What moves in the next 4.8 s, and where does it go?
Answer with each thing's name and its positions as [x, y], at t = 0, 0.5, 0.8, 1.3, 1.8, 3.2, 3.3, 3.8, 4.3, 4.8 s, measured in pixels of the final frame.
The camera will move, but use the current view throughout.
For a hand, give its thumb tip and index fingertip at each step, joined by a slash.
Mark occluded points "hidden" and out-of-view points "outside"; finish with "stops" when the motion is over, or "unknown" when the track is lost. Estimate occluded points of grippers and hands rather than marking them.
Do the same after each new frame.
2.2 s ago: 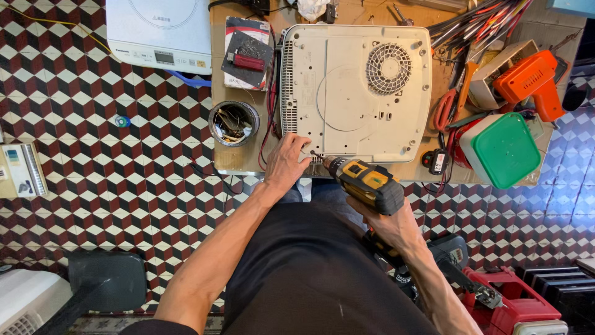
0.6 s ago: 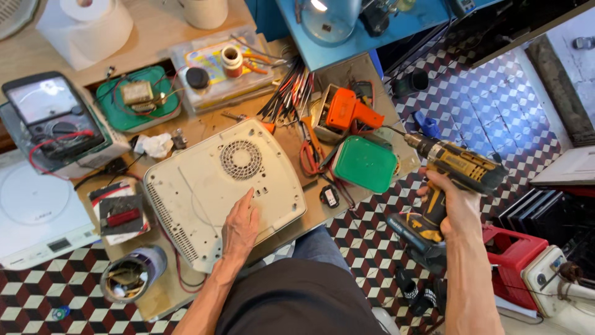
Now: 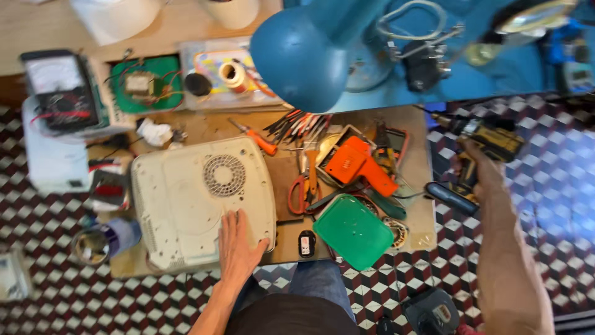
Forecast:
yellow and black cordless drill: [477, 151] [430, 138] [429, 141] [413, 136] stops
steel ring-handled forceps: [299, 148] [299, 148] [299, 148] [277, 147] [253, 146] [274, 204] [265, 226] [204, 270] [222, 250] [238, 231]
left hand: [266, 242]/[237, 211] [267, 245]/[238, 212] [285, 194]/[283, 182] [299, 141]/[302, 131] [249, 149]/[254, 143] [253, 231]/[261, 225] [249, 247]/[258, 242] [227, 248]/[241, 248] [238, 236]/[253, 238] [221, 230]/[225, 222]
right hand: [464, 143]/[463, 144] [413, 110]/[415, 118] [417, 111]/[420, 107] [429, 140]/[446, 127] [432, 144]/[451, 134] [319, 212]/[327, 189] [296, 228]/[300, 211] [220, 286]/[227, 271] [225, 279]/[239, 257] [244, 257]/[259, 245]

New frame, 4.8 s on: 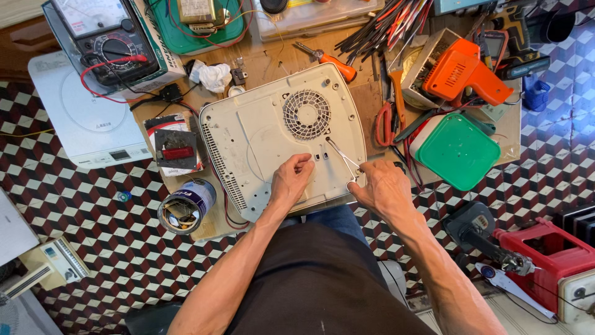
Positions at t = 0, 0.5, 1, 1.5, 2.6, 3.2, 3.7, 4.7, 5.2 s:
steel ring-handled forceps: [346, 159] [342, 157] [340, 157] [294, 84] [290, 230] [281, 211] [282, 211] [276, 209] [276, 211]
left hand: [311, 165]/[308, 157] [311, 164]/[307, 158] [310, 162]/[307, 156] [311, 167]/[309, 164] [259, 195]/[259, 188] [258, 191]/[258, 181] stops
right hand: [351, 186]/[362, 173] [351, 182]/[364, 170] [350, 180]/[365, 173] [310, 108]/[323, 102] [299, 249]/[309, 233] [298, 220]/[303, 215] [308, 217]/[310, 211] [305, 221]/[304, 200] [303, 217]/[305, 202]

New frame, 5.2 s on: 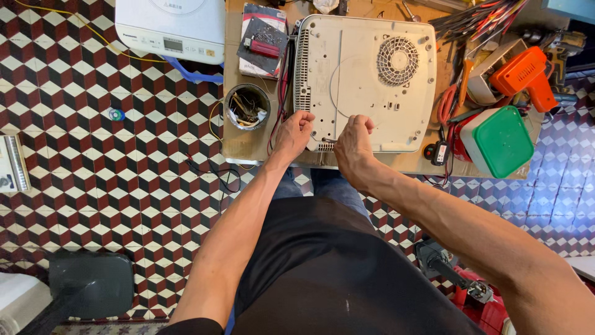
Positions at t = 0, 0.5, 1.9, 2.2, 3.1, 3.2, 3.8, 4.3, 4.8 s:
steel ring-handled forceps: [332, 141] [334, 135] [334, 159] [328, 160] [321, 159] [321, 161] [321, 163] [331, 159] [342, 150]
left hand: [309, 123]/[310, 116] [306, 123]/[308, 117] [311, 136]/[309, 133] [324, 143]/[320, 149] [321, 147]/[320, 153] [320, 149]/[318, 155] [321, 146]/[323, 152] [321, 148]/[324, 157] [327, 146]/[331, 154]
right hand: [356, 156]/[361, 142] [358, 148]/[362, 140] [322, 181]/[344, 182] [316, 178]/[336, 178] [307, 174]/[327, 173] [307, 174]/[327, 174] [310, 175]/[325, 181] [330, 179]/[345, 172] [351, 169]/[360, 154]

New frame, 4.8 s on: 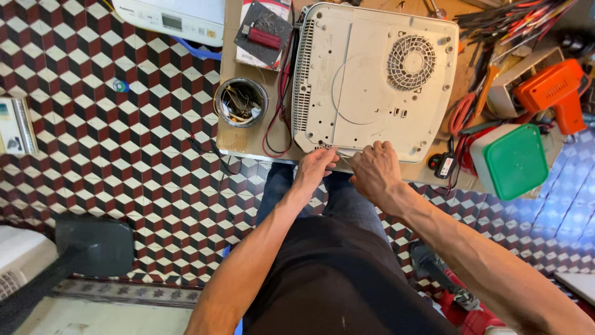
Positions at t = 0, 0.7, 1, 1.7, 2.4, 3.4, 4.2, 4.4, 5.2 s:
steel ring-handled forceps: [346, 159] [340, 135] [353, 137] [344, 134] [368, 174] [303, 166] [301, 159] stops
left hand: [331, 152]/[335, 160] [337, 135]/[346, 138] [342, 133]/[352, 134] [330, 139]/[340, 138] [306, 156]/[318, 140] [307, 148]/[304, 151] [306, 144]/[304, 151] stops
right hand: [352, 181]/[364, 166] [369, 153]/[370, 145] [376, 141]/[375, 134] [378, 143]/[369, 128] [367, 182]/[366, 197] [284, 170]/[300, 184] [286, 171]/[297, 178] [288, 171]/[297, 177] [282, 166]/[292, 186]

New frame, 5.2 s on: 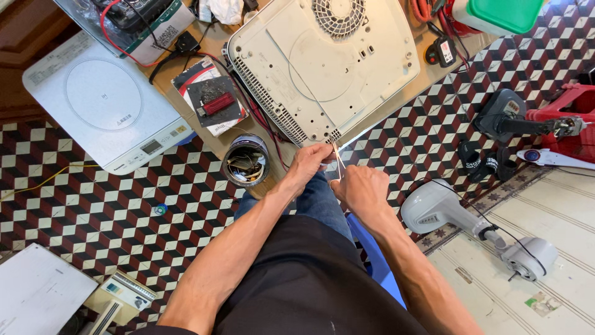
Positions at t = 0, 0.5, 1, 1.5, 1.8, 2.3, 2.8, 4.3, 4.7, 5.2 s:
right hand: [329, 184]/[350, 190] [323, 183]/[345, 183] [327, 187]/[351, 185] [329, 189]/[351, 189] [330, 188]/[349, 182] [330, 186]/[348, 175] [331, 187]/[353, 183] [331, 185]/[349, 179] [330, 187]/[349, 185] [331, 188]/[349, 185]

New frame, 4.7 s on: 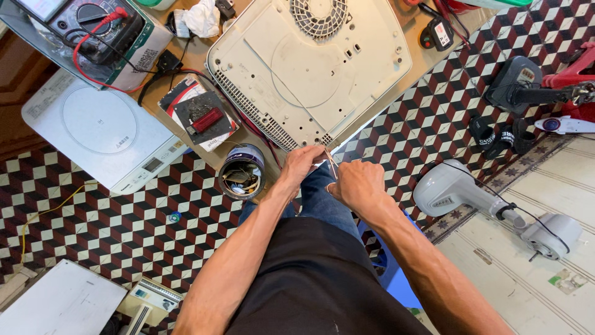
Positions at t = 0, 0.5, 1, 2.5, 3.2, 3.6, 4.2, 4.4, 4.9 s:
steel ring-handled forceps: [333, 166] [331, 165] [330, 159] [360, 75] outside outside stops
left hand: [319, 147]/[327, 151] [318, 147]/[327, 152] [317, 147]/[326, 152] [332, 54]/[329, 47] [360, 22]/[341, 18] [350, 63]/[295, 48] [360, 64]/[291, 43] [360, 65]/[294, 44] [359, 60]/[292, 40]
right hand: [329, 189]/[348, 185] [329, 189]/[348, 185] [334, 186]/[341, 184] [360, 104]/[367, 69] outside outside outside outside outside

